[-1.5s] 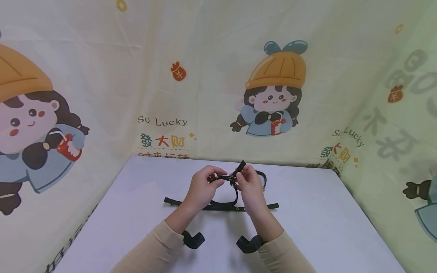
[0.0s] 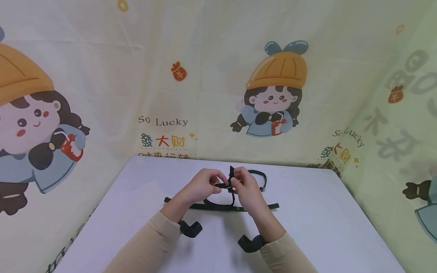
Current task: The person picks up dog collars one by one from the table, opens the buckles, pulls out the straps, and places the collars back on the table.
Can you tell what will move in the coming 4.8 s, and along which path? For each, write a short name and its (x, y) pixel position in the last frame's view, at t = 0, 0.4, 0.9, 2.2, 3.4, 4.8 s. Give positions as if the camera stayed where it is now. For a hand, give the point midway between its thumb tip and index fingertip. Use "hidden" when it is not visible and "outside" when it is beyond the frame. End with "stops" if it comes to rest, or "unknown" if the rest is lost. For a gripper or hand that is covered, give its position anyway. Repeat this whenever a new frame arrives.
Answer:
black dog collar: (219, 207) (221, 208) (223, 215) (225, 220) (226, 209) (225, 206)
left hand: (224, 189) (225, 188) (224, 190) (223, 192) (222, 182) (215, 176)
right hand: (231, 178) (231, 177) (231, 178) (233, 178) (232, 182) (239, 183)

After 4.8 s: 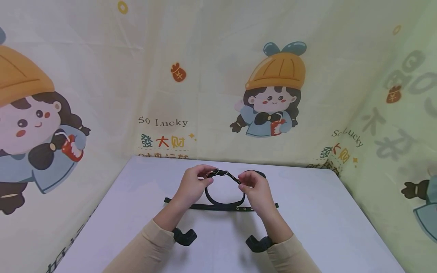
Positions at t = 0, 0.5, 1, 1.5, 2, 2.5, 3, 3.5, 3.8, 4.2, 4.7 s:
black dog collar: (225, 206) (224, 205) (223, 203) (222, 202) (222, 201) (220, 202) (221, 200) (220, 201) (220, 203) (221, 209) (220, 217)
left hand: (214, 176) (209, 172) (206, 172) (201, 172) (190, 171) (180, 171) (173, 177) (168, 182) (167, 188) (164, 201) (162, 211)
right hand: (238, 183) (241, 182) (244, 179) (250, 177) (263, 176) (267, 183) (272, 187) (276, 192) (278, 196) (279, 203) (275, 212)

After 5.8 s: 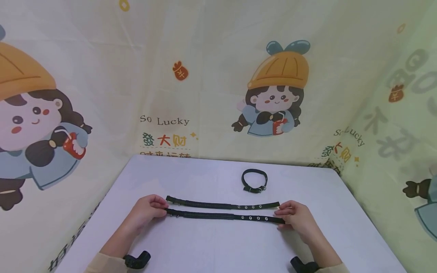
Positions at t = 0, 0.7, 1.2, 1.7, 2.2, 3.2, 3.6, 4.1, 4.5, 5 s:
black dog collar: (255, 171) (255, 171) (255, 171) (255, 171) (255, 171) (254, 171) (253, 172) (252, 176) (250, 177) (248, 181)
left hand: (164, 211) (166, 187) (201, 179) (229, 179) (241, 180) (250, 189) (249, 191) (246, 188) (247, 185) (246, 184)
right hand: (281, 214) (289, 204) (284, 191) (275, 186) (268, 185) (258, 190) (256, 194) (255, 191) (254, 186) (254, 184)

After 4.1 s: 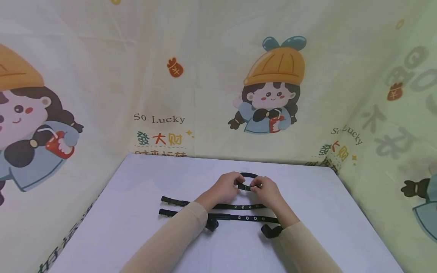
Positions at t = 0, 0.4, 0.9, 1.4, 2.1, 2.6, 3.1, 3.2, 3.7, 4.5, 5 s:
black dog collar: (249, 174) (246, 176) (245, 180) (241, 185) (233, 200) (231, 204) (231, 207) (230, 206) (228, 204) (225, 202) (223, 202)
left hand: (243, 188) (243, 183) (243, 183) (239, 180) (234, 178) (231, 179) (233, 181) (234, 181) (233, 181) (227, 180) (228, 182)
right hand: (251, 190) (251, 185) (250, 183) (245, 184) (243, 180) (239, 179) (238, 183) (237, 184) (234, 183) stops

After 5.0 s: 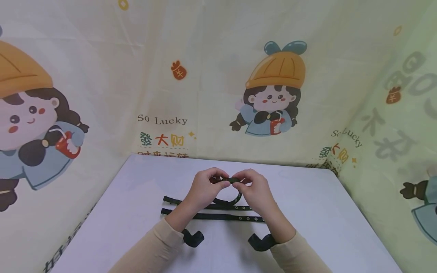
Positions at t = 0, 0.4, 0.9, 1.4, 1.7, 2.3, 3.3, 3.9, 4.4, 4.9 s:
right hand: (233, 183) (237, 177) (237, 179) (237, 178) (240, 176) (240, 175) (240, 175) (241, 176) (239, 176) (235, 177)

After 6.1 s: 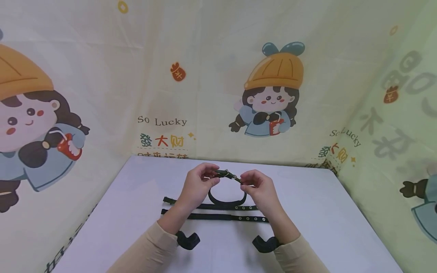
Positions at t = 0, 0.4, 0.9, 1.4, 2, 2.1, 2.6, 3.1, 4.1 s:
black dog collar: (227, 203) (228, 205) (231, 212) (230, 214) (228, 213) (228, 213) (224, 216) (222, 216) (219, 208)
left hand: (220, 175) (217, 175) (223, 178) (228, 182) (218, 178) (215, 179) (209, 181) (198, 178) (169, 184)
right hand: (240, 183) (243, 184) (237, 183) (235, 184) (239, 184) (240, 185) (246, 185) (256, 184) (273, 192)

